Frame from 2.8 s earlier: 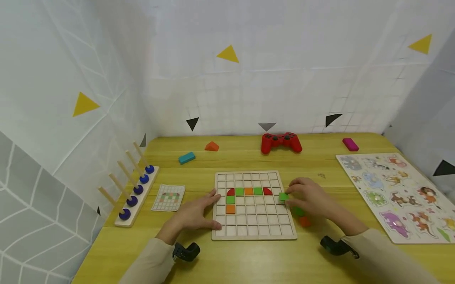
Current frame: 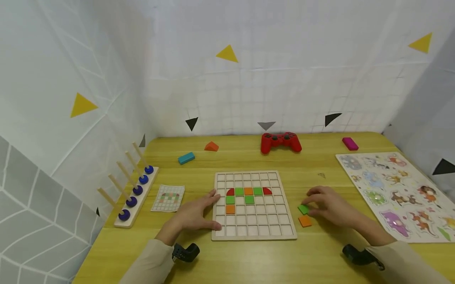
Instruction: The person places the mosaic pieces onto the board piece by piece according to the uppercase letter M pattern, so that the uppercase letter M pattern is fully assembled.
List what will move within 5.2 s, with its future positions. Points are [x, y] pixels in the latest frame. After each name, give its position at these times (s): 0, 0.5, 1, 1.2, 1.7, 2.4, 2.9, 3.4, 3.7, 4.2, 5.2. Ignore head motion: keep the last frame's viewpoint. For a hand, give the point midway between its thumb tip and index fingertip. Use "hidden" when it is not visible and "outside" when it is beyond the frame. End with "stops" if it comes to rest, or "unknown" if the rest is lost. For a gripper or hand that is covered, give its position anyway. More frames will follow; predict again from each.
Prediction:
green square mosaic tile: [304, 209] [305, 208] [284, 202] [275, 201] [270, 198] stops
orange square mosaic tile: [305, 222] [305, 222] [305, 222] [305, 222] [305, 222] [305, 222] [305, 222] [304, 221] [304, 221] [299, 214] [272, 208]
right hand: [311, 210] [310, 208] [291, 203] [282, 203] [277, 200] [278, 201] [286, 203] [306, 219] [308, 221] [305, 216] [279, 210]

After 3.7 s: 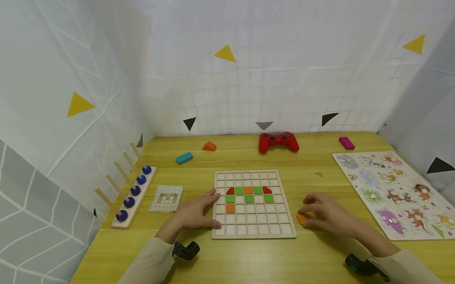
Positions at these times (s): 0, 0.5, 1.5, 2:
orange square mosaic tile: [302, 219] [297, 212] [270, 207] [270, 207]
right hand: [306, 220] [303, 215] [277, 209] [277, 209]

